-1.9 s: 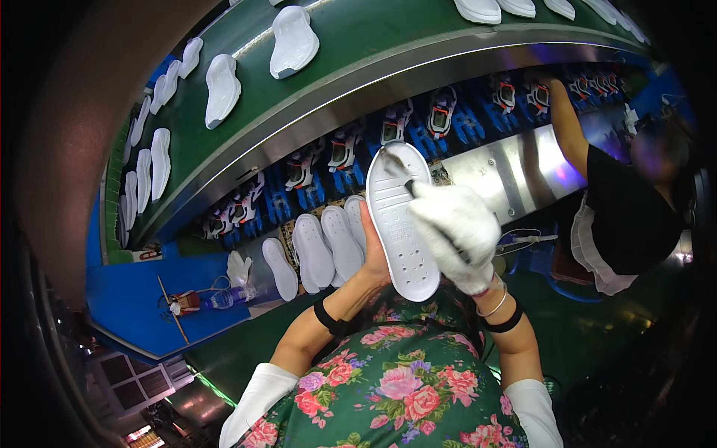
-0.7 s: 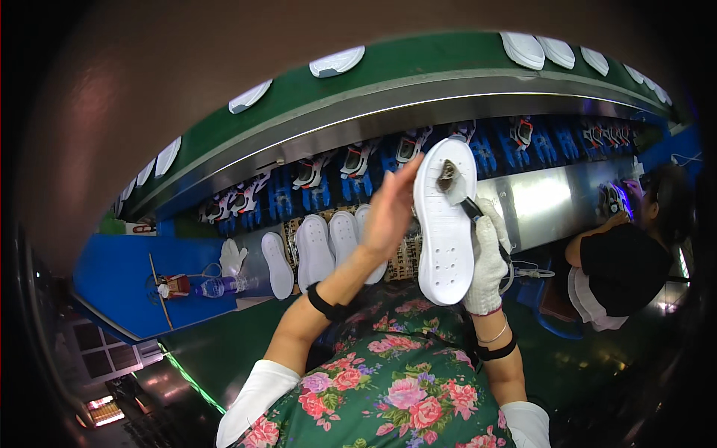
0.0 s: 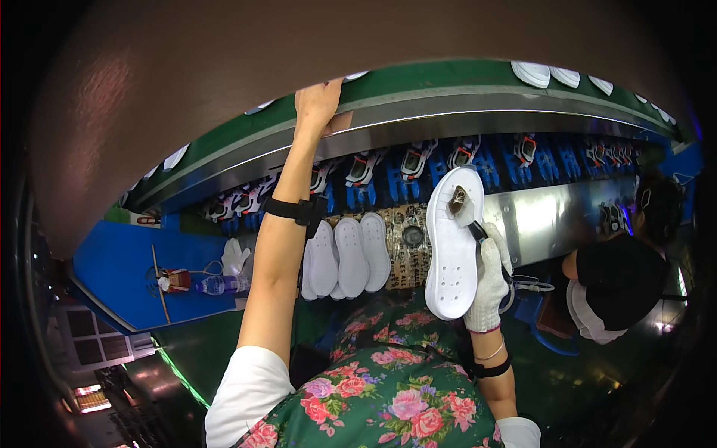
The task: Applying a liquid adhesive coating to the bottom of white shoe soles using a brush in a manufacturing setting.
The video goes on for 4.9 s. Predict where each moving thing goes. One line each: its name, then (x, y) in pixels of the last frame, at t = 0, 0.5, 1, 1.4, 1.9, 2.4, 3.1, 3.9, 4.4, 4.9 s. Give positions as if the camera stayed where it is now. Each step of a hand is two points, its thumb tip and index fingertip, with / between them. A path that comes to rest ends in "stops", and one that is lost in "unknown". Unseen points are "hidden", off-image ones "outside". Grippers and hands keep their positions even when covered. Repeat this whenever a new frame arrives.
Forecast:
white shoe sole: (356, 75) (356, 75) (358, 87) (360, 96) (338, 126) (365, 143) (356, 125) (334, 96) (310, 64) (306, 62)
left hand: (347, 69)/(311, 58) (317, 67)/(299, 68) (327, 28)/(347, 32) (334, 71)/(346, 69) (325, 129)/(336, 107) (327, 137)/(388, 131) (317, 126)/(380, 120) (292, 91)/(350, 77) (299, 70)/(288, 73) (303, 84)/(274, 74)

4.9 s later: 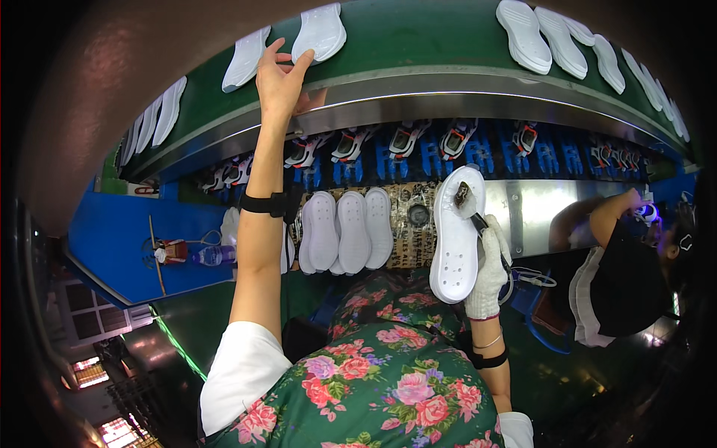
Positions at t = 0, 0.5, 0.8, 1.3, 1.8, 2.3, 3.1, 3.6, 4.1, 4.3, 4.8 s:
adhesive brush with black handle: (478, 222) (476, 222) (477, 223) (476, 223) (476, 221) (482, 224) (471, 210) (479, 223) (447, 253) (456, 245) (433, 289)
white shoe sole: (456, 235) (454, 236) (454, 236) (454, 237) (454, 235) (458, 238) (444, 208) (443, 208) (430, 186) (425, 182) (427, 178)
left hand: (314, 55)/(284, 43) (306, 55)/(268, 45) (308, 56)/(265, 45) (306, 58)/(257, 48) (303, 58)/(258, 51) (322, 112)/(308, 88) (400, 183)/(468, 190) (397, 181)/(459, 181) (386, 168)/(458, 184) (380, 163)/(458, 188) (377, 146)/(460, 176)
right hand: (491, 233)/(483, 216) (489, 234)/(482, 216) (488, 234)/(482, 217) (487, 234)/(481, 216) (487, 232)/(481, 215) (493, 236)/(485, 217) (473, 241)/(480, 220) (476, 259)/(484, 240) (456, 279)/(460, 265) (456, 277)/(457, 266) (437, 296)/(437, 285)

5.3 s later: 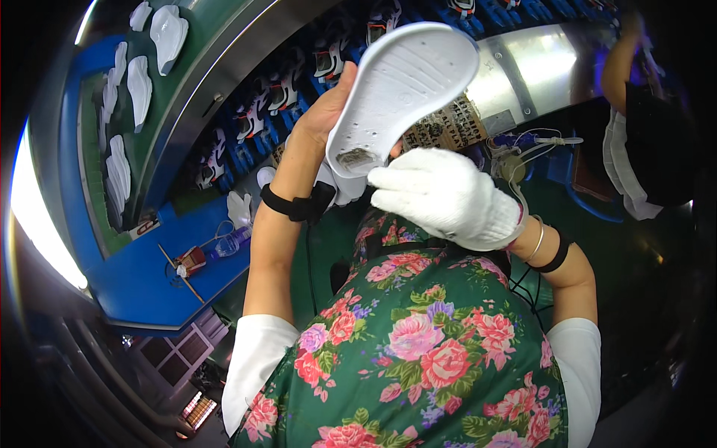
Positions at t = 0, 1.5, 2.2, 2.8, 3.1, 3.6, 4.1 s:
adhesive brush with black handle: (370, 166) (395, 52) (410, 75) (431, 92) (438, 101) (438, 119) (455, 143)
white shoe sole: (394, 99) (390, 108) (378, 86) (376, 64) (369, 53) (365, 47) (399, 48)
left hand: (332, 60)/(405, 79) (348, 112)/(408, 89) (347, 89)/(408, 60) (336, 71)/(405, 38) (327, 60)/(406, 27) (322, 58)/(407, 29) (342, 49)/(420, 23)
right hand: (399, 207)/(384, 196) (429, 125)/(409, 72) (436, 111)/(427, 84) (456, 123)/(450, 99) (461, 134)/(452, 110) (459, 162)/(453, 150) (470, 168)/(470, 158)

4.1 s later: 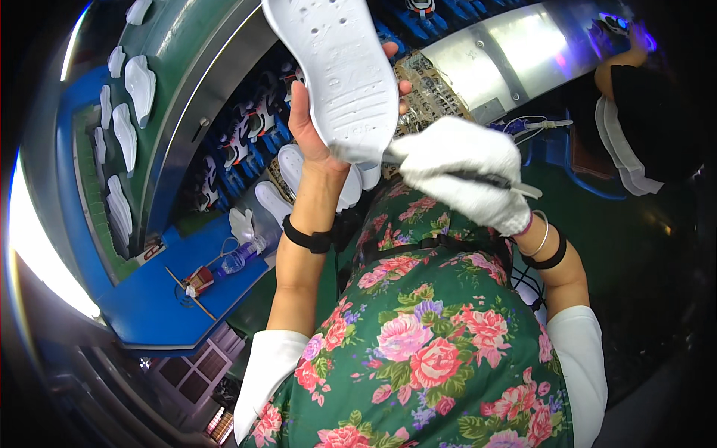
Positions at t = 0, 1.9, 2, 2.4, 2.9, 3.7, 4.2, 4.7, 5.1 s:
adhesive brush with black handle: (398, 159) (424, 149) (429, 164) (506, 20) outside (469, 99) (480, 109) (516, 114) (506, 105)
white shoe sole: (341, 67) (400, 86) (399, 86) (433, 102) (440, 112) outside stops
left hand: (278, 86)/(357, 37) (354, 73)/(412, 64) (354, 74)/(413, 66) (391, 80)/(447, 88) (394, 97)/(455, 101) (179, 29)/(215, 2) unknown
right hand: (418, 181)/(414, 172) (463, 137)/(451, 124) (465, 154)/(454, 144) (531, 36)/(517, 8) outside (484, 103)/(480, 91) (488, 117)/(487, 104) (525, 119)/(523, 109) (517, 111)/(515, 101)

